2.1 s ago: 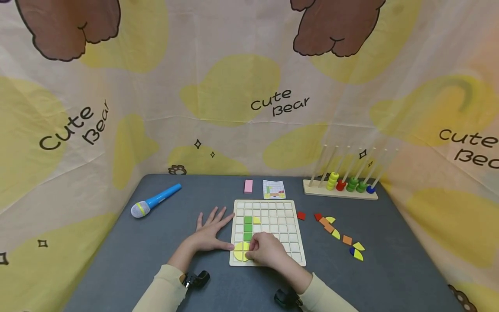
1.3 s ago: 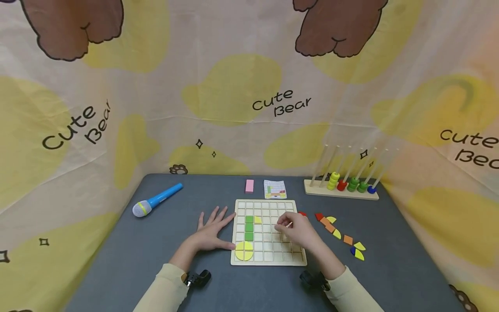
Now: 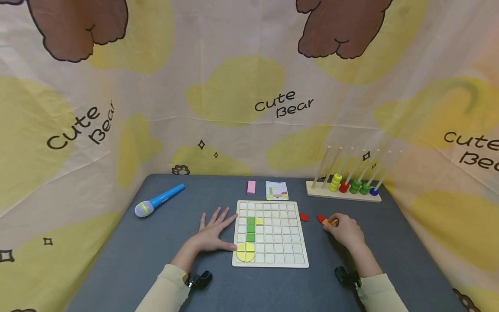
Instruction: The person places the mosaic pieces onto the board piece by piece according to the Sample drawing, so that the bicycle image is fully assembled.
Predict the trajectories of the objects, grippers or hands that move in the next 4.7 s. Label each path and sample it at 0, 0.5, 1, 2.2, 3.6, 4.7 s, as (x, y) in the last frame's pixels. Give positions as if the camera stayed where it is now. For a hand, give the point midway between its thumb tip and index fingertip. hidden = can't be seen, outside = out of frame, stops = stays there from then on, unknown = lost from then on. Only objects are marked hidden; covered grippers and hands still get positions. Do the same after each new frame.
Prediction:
orange square tile: (326, 223) (324, 223) (318, 218) (271, 232) (259, 246) (260, 247)
right hand: (325, 226) (323, 227) (315, 220) (267, 233) (257, 245) (316, 227)

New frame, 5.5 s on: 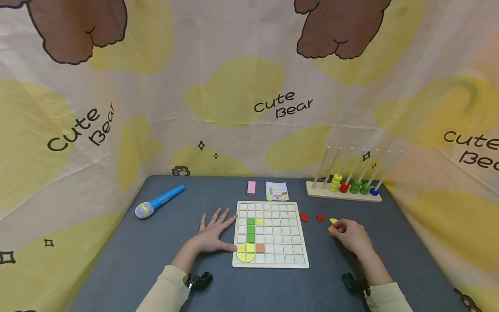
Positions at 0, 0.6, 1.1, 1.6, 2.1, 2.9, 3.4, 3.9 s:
orange square tile: (332, 230) (332, 229) (314, 229) (295, 233) (279, 239) (268, 248) stops
right hand: (331, 231) (329, 232) (310, 230) (290, 232) (276, 240) (265, 248) (273, 237) (271, 245)

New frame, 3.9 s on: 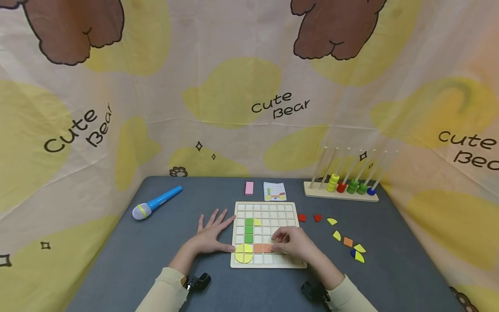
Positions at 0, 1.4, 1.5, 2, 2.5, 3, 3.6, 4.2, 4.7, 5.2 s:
orange square tile: (348, 242) (348, 242) (348, 242) (348, 242) (348, 241) (348, 241) (324, 232) (300, 231) (283, 239) (275, 246)
right hand: (269, 245) (310, 230) (315, 230) (341, 235) (345, 239) (346, 242) (320, 234) (298, 232) (280, 239) (272, 245)

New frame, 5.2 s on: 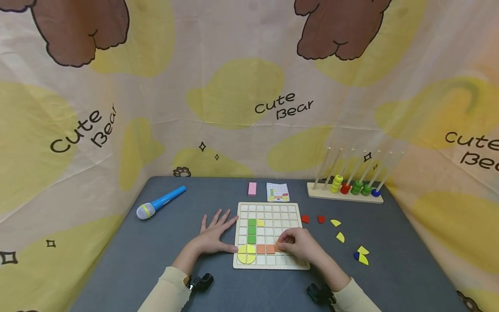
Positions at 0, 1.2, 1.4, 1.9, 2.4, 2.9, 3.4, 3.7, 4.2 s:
red quarter-circle tile: (321, 219) (321, 219) (321, 219) (321, 219) (321, 219) (319, 220) (315, 220) (319, 221) (311, 215)
right hand: (275, 246) (285, 239) (295, 233) (313, 221) (317, 219) (316, 221) (312, 221) (315, 223) (306, 218)

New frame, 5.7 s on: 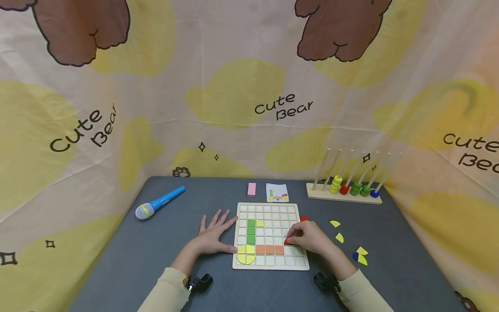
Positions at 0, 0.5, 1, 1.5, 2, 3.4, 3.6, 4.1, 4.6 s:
red square tile: (304, 218) (304, 219) (304, 219) (305, 219) (307, 221) (295, 240) stops
right hand: (284, 241) (288, 229) (304, 217) (303, 220) (306, 222) (293, 240) stops

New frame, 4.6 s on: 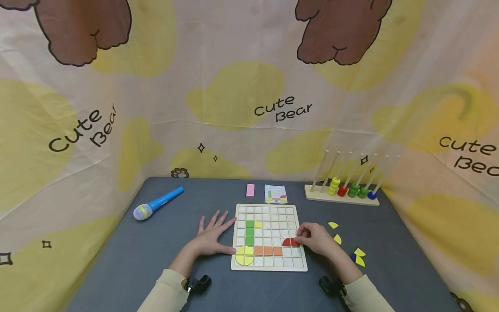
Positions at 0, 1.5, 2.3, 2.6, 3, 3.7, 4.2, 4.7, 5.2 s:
yellow quarter-circle tile: (333, 225) (332, 224) (323, 222) (312, 228) (303, 235) (288, 251) stops
right hand: (294, 239) (333, 226) (321, 224) (312, 226) (302, 233) (285, 249) (284, 251) (301, 235) (330, 232)

